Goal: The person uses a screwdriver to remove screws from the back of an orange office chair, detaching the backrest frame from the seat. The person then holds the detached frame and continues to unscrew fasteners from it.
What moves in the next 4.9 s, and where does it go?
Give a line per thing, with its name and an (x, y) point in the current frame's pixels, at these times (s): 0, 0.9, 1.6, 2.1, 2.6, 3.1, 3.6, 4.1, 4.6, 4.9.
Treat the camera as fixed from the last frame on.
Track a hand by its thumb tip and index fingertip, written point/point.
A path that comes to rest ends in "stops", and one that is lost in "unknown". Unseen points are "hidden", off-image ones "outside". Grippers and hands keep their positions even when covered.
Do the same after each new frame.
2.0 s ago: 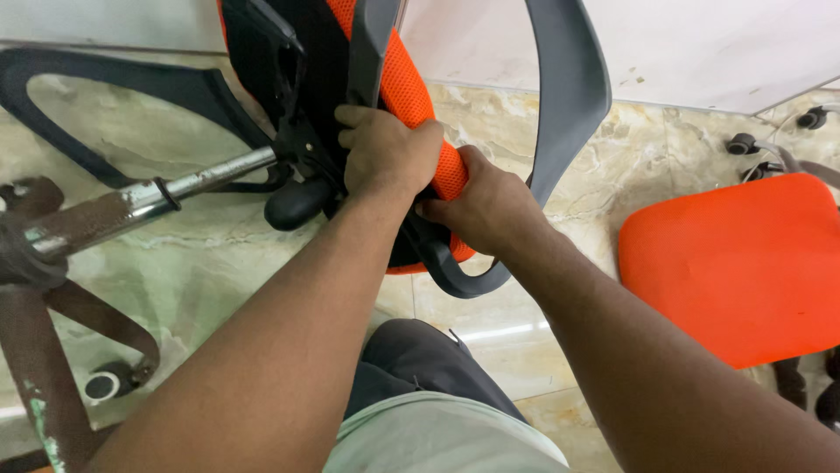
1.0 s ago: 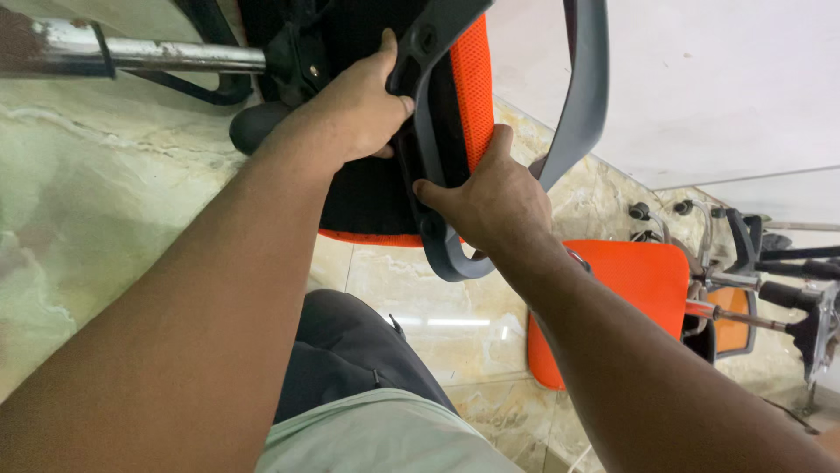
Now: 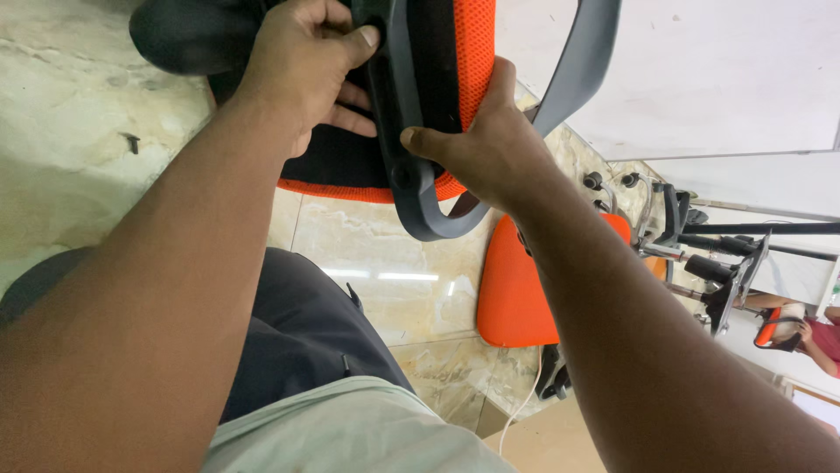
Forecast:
grey plastic loop armrest: (391, 53) (406, 55) (406, 44) (404, 16) outside outside outside outside outside outside
left hand: (370, 30)/(365, 31) (389, 31)/(375, 28) (380, 38)/(370, 29) (380, 47)/(373, 47) (390, 35)/(380, 27) (396, 59)/(385, 64) (397, 47)/(390, 58) (384, 40)/(377, 63) (176, 125)/(178, 126) (179, 163)/(146, 134)
right hand: (413, 142)/(483, 78) (401, 144)/(494, 91) (405, 143)/(503, 93) (409, 150)/(503, 97) (414, 149)/(506, 97) (416, 156)/(504, 110) (416, 155)/(502, 117) (418, 151)/(504, 113) (412, 146)/(511, 103) (415, 143)/(521, 101)

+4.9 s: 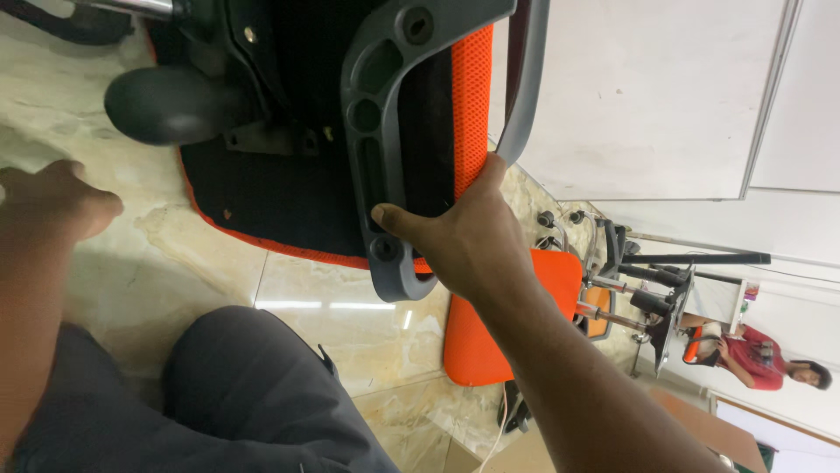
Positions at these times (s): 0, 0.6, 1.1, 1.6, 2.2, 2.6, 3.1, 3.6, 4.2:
grey plastic loop armrest: (454, 13) (453, 20) outside outside outside outside outside outside outside
red and black screwdriver: hidden hidden hidden hidden hidden hidden hidden (451, 295) (357, 344)
left hand: (102, 213)/(61, 181) (200, 231)/(183, 226) (355, 100)/(364, 119) (384, 26)/(372, 17) (407, 39)/(360, 27) (390, 30)/(377, 18) (394, 19)/(392, 40) (348, 8)/(332, 16) outside
right hand: (378, 218)/(482, 170) (380, 213)/(477, 171) (354, 226)/(455, 173) (354, 232)/(450, 179) (352, 235)/(452, 178) (350, 228)/(449, 173) (344, 232)/(444, 172) (427, 163)/(439, 159) (396, 208)/(400, 227)

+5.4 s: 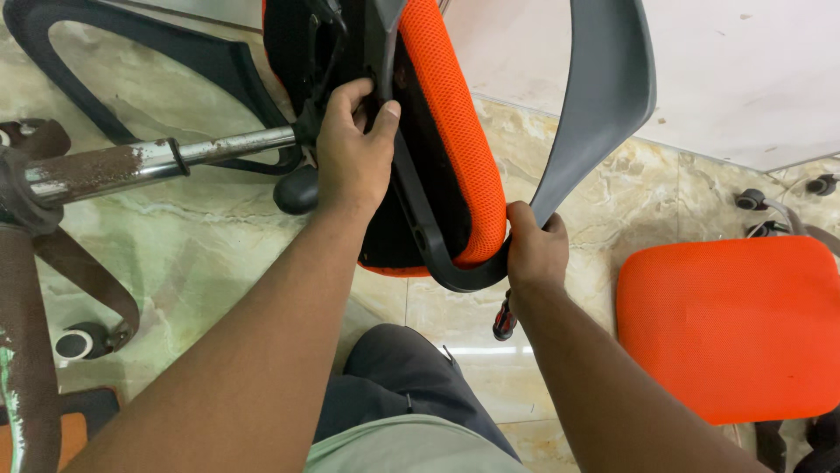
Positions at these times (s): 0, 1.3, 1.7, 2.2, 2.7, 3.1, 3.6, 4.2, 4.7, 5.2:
grey plastic loop armrest: (382, 46) (402, 42) (424, 45) (427, 41) (421, 38) (425, 42) (428, 41) (433, 39) (443, 42) (453, 43)
red and black screwdriver: (507, 313) (512, 310) (541, 278) (452, 272) (407, 291) (426, 221) (390, 189) (333, 151) (318, 143) (320, 152)
left hand: (393, 103)/(369, 83) (404, 91)/(386, 85) (413, 103)/(395, 96) (412, 101)/(394, 94) (410, 99)/(392, 92) (410, 103)/(391, 98) (405, 102)/(401, 86) (408, 99)/(401, 82) (388, 95)/(401, 87) (377, 87)/(404, 119)
right hand: (513, 207)/(516, 219) (517, 203)/(513, 228) (547, 160)/(550, 172) (504, 93)/(497, 139) (399, 221)/(396, 251) (420, 194)/(401, 182) (396, 136)/(380, 168) (362, 101)/(349, 127) (354, 95)/(328, 137) (351, 101)/(348, 130)

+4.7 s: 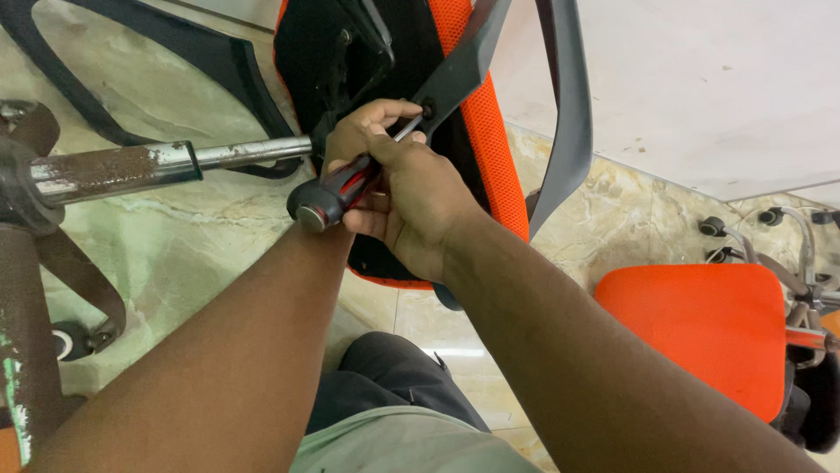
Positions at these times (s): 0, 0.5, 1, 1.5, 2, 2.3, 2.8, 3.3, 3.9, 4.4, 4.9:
grey plastic loop armrest: (457, 79) (465, 79) (461, 81) (461, 81) (450, 71) (435, 70) (440, 66) (432, 64) (433, 68) (442, 68) (446, 65)
red and black screwdriver: (357, 173) (355, 180) (344, 202) (357, 207) (355, 203) (356, 196) (351, 154) (340, 148) (338, 153) (339, 146) (347, 141)
left hand: (401, 122)/(411, 114) (390, 112)/(412, 143) (404, 153)/(393, 208) (386, 157)/(377, 151) (381, 160)/(372, 151) (382, 160)/(377, 190) (376, 139)/(362, 157) (352, 154)/(348, 159) (356, 159)/(356, 167) (367, 155)/(345, 163) (385, 155)/(368, 149)
right hand: (378, 124)/(349, 161) (373, 129)/(366, 154) (377, 168)/(383, 167) (505, 158)/(517, 138) (492, 226)/(460, 232) (503, 229)/(478, 234) (509, 231)/(495, 243) (520, 229)/(511, 243) stops

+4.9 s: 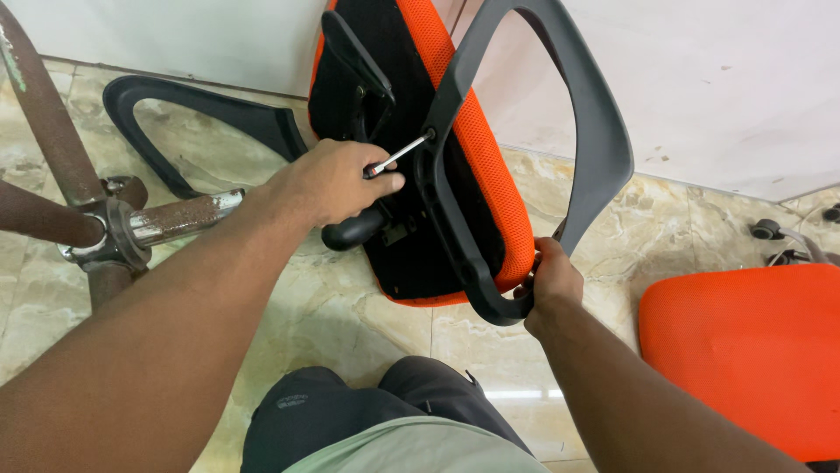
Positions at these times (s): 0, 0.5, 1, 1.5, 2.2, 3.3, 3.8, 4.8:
red and black screwdriver: (369, 173) (374, 174) (371, 177) (371, 181) (371, 191) (386, 191) (388, 185) (390, 208)
left hand: (400, 180)/(388, 179) (386, 200)/(403, 163) (385, 200)/(384, 178) (377, 183)/(396, 161) (400, 191)/(409, 166) (414, 187)/(399, 179) (421, 182)/(414, 171) (417, 202)/(415, 194)

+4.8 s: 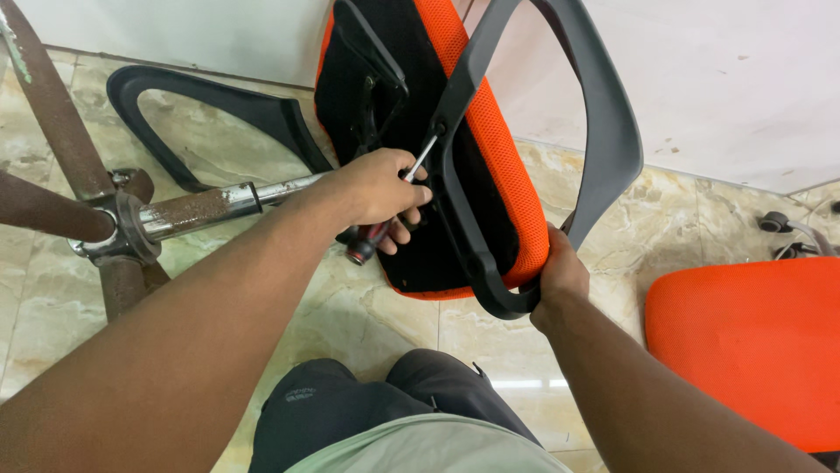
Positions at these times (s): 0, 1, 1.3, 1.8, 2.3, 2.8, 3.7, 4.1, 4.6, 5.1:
grey plastic loop armrest: (458, 96) (455, 99) (457, 97) (454, 100) (457, 100) (456, 99) (448, 110) (451, 110) (452, 110) (442, 114)
red and black screwdriver: (394, 201) (388, 206) (379, 171) (370, 171) (374, 171) (377, 174) (393, 187) (399, 190) (394, 185) (420, 165)
left hand: (421, 195)/(419, 187) (424, 174)/(426, 186) (392, 175)/(397, 157) (391, 172)/(391, 166) (396, 175)/(389, 172) (400, 167)/(398, 171) (439, 143)/(432, 137) (439, 142)/(430, 140) (437, 144)/(432, 146) (464, 165)/(421, 164)
right hand: (552, 225)/(533, 235) (550, 227)/(536, 244) (551, 228)/(534, 241) (549, 226)/(531, 245) (551, 230)/(531, 250) (549, 228)/(533, 251) (553, 231)/(546, 258) (550, 231)/(524, 244) (548, 228)/(540, 245) (545, 221)/(550, 233)

